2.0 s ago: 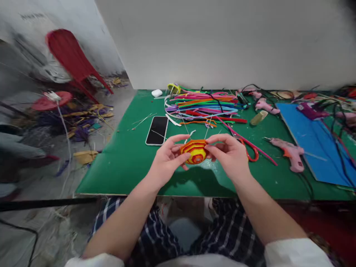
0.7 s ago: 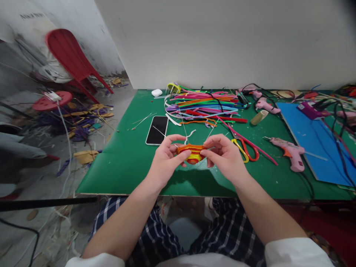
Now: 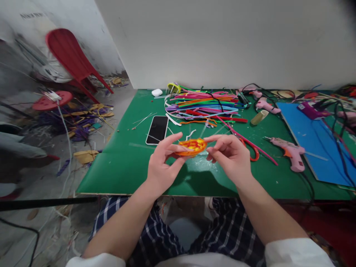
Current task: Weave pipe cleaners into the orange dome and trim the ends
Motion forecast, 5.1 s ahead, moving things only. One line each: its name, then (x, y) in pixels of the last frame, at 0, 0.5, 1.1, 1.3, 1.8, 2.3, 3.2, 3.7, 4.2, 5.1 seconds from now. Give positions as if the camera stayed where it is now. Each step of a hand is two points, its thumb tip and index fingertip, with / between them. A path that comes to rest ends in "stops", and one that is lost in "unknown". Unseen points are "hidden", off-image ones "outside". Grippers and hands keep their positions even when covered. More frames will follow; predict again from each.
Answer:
orange, red and yellow woven pipe cleaner dome with white spokes: (192, 148) (189, 146) (205, 132) (199, 145) (198, 152) (200, 149) (199, 149) (199, 150) (196, 153) (189, 150)
left hand: (187, 157)/(181, 135) (195, 170)/(208, 167) (167, 142)/(171, 139) (180, 147)/(182, 157) (191, 156)/(185, 167) (187, 155)/(188, 162) (186, 155)/(188, 158) (190, 154)/(188, 161) (191, 154)/(186, 165) (188, 148)/(188, 143)
right hand: (209, 150)/(216, 150) (202, 151)/(201, 161) (214, 137)/(215, 148) (208, 145)/(211, 154) (198, 151)/(200, 159) (201, 146)/(205, 156) (202, 148)/(206, 157) (202, 148)/(206, 158) (199, 151)/(202, 160) (198, 151)/(203, 159)

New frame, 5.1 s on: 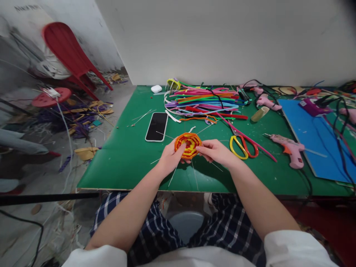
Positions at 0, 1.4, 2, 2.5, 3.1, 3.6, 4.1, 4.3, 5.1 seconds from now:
orange, red and yellow woven pipe cleaner dome with white spokes: (188, 146) (187, 145) (190, 150) (192, 152) (192, 153) (192, 150) (179, 142) (184, 151) (189, 129)
left hand: (187, 144)/(187, 140) (187, 143)/(187, 140) (191, 148)/(192, 146) (195, 151)/(197, 150) (192, 149)/(195, 145) (189, 146)/(192, 141) (176, 146)/(173, 129) (175, 152)/(177, 140) (174, 139)/(172, 123)
right hand: (197, 148)/(202, 155) (195, 150)/(198, 156) (198, 146)/(206, 152) (200, 145)/(206, 152) (199, 144)/(200, 150) (194, 150)/(192, 146) (206, 138)/(204, 131) (221, 130)/(215, 138) (217, 133)/(212, 134)

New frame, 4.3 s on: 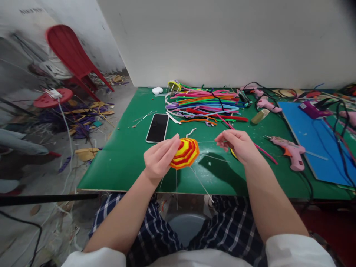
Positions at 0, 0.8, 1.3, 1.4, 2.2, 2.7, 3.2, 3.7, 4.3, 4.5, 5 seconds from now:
orange, red and yellow woven pipe cleaner dome with white spokes: (185, 153) (190, 131) (184, 140) (186, 141) (193, 138) (193, 133) (192, 142) stops
left hand: (176, 154)/(178, 141) (175, 140)/(173, 125) (185, 153)/(178, 126) (186, 155)/(180, 127) (178, 144)/(168, 124) (180, 139)/(179, 135) (183, 142)/(181, 144) (184, 143)/(182, 145) (186, 144)/(185, 144) stops
right hand: (222, 132)/(215, 140) (218, 135)/(213, 136) (212, 142)/(208, 142) (213, 141)/(209, 140) (208, 142)/(208, 140) (206, 138)/(207, 137) (207, 141)/(203, 143) (207, 142)/(203, 144) (207, 142)/(214, 143) stops

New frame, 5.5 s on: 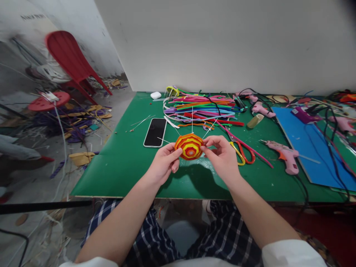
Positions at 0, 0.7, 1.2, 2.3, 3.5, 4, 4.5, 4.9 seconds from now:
orange, red and yellow woven pipe cleaner dome with white spokes: (190, 147) (190, 148) (187, 150) (196, 157) (197, 140) (193, 141) stops
left hand: (183, 149)/(183, 149) (181, 147)/(181, 150) (180, 146)/(181, 148) (189, 166)/(186, 140) (191, 149)/(183, 134) (185, 149)/(178, 142) (187, 150)/(179, 136) (187, 150)/(179, 136)
right hand: (204, 147)/(207, 147) (204, 143)/(203, 147) (197, 148)/(200, 154) (211, 152)/(208, 147) (207, 143)/(208, 134) (204, 144)/(206, 133) stops

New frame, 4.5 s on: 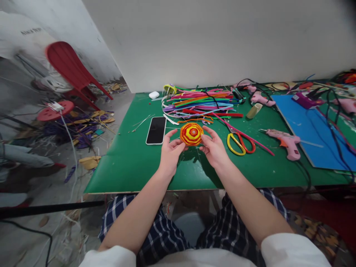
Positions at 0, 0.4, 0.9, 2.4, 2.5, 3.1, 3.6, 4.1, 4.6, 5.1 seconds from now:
left hand: (186, 143)/(177, 131) (186, 143)/(178, 131) (183, 143)/(176, 133) (181, 143)/(178, 131) (176, 139)/(174, 134) (189, 146)/(189, 142) (188, 147)/(185, 146) (186, 144)/(186, 141) stops
right hand: (202, 136)/(203, 127) (202, 136)/(203, 128) (201, 137)/(199, 127) (205, 137)/(206, 137) (206, 136)/(206, 136) (201, 138)/(200, 137) stops

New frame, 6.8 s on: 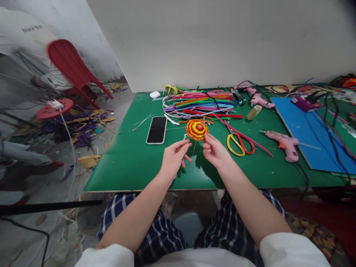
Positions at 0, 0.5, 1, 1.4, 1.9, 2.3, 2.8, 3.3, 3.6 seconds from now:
orange, red and yellow woven pipe cleaner dome with white spokes: (197, 130) (190, 133) (190, 133) (189, 134) (190, 132) (184, 129) (189, 134) (190, 136) (187, 135)
left hand: (189, 145)/(190, 141) (191, 144)/(189, 145) (188, 143)/(186, 141) (186, 143)/(184, 143) (189, 144)/(187, 140) (183, 140)/(182, 140) (188, 143)/(186, 140) (189, 144)/(188, 144) (188, 144)/(186, 140)
right hand: (205, 134)/(206, 135) (197, 138)/(199, 139) (197, 138)/(199, 139) (196, 139)/(197, 139) (196, 139)/(197, 139) (211, 132)/(207, 134) (202, 138)/(201, 138) (202, 137)/(202, 139) (205, 137)/(203, 136)

